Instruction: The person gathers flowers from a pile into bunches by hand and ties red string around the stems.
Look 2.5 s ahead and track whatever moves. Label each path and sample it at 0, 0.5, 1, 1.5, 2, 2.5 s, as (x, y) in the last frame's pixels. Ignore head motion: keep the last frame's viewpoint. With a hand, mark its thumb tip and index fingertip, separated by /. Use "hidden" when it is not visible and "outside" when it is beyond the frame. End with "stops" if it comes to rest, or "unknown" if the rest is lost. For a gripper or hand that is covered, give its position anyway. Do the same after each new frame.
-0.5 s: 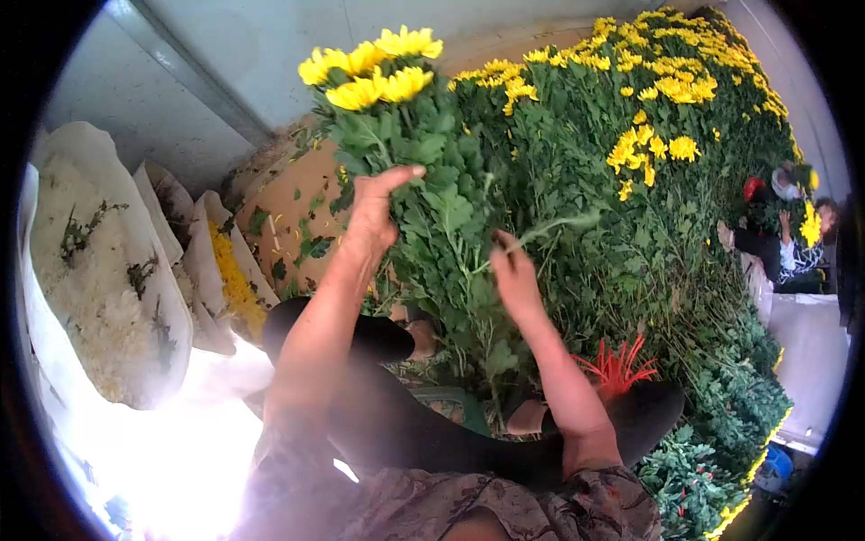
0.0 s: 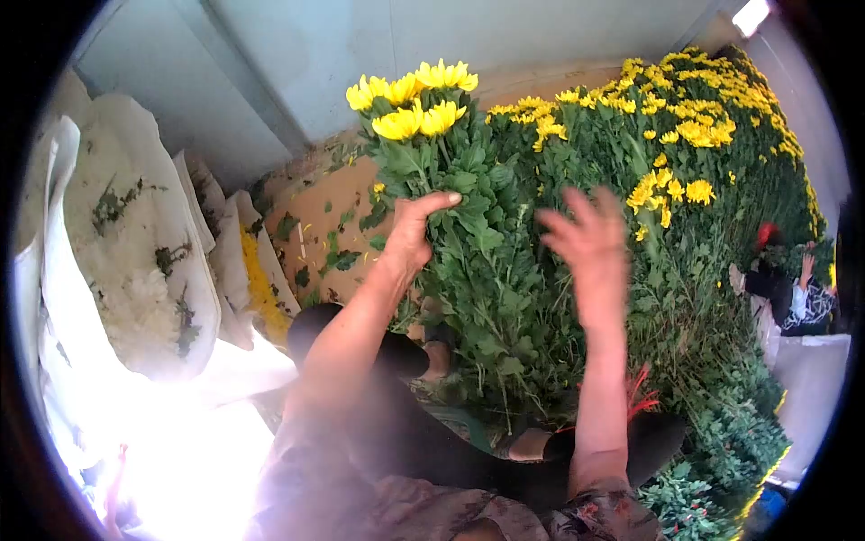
bunch of yellow chrysanthemums: (459, 216) (430, 205) (377, 193) (378, 192) (379, 193) (425, 169)
leafy yellow chrysanthemum stem: hidden hidden (526, 209) (533, 179) (517, 219) hidden
left hand: (450, 193)/(451, 184) (437, 203)/(418, 195) (376, 178)/(366, 162) (379, 177)/(369, 161) (376, 173)/(371, 166) (425, 167)/(411, 148)
right hand: (602, 255)/(600, 207) (463, 296)/(467, 271) (502, 253)/(525, 237) (573, 273)/(570, 240) (541, 277)/(555, 261) (530, 226)/(549, 213)

